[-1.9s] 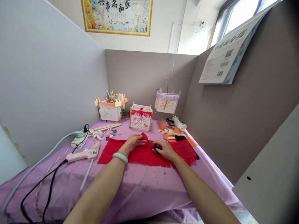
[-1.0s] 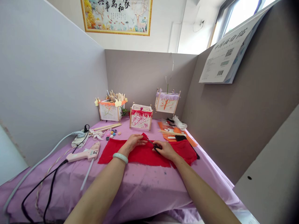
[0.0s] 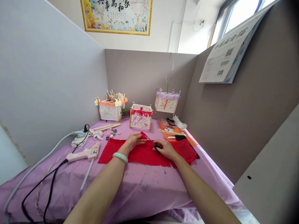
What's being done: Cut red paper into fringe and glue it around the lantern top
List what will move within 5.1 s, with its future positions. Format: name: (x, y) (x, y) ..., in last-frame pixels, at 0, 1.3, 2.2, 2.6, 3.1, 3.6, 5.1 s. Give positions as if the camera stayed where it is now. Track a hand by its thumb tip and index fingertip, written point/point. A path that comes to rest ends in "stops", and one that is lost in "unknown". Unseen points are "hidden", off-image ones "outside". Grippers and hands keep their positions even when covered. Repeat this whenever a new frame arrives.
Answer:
small folded red paper piece: (143, 135) (144, 135) (136, 133) (139, 132) (142, 134) stops
left hand: (142, 135)/(142, 135) (144, 137)/(143, 137) (136, 132)/(136, 132) (138, 133)/(138, 132) (142, 134)/(141, 134) (143, 135)/(142, 135) (144, 136)/(143, 136)

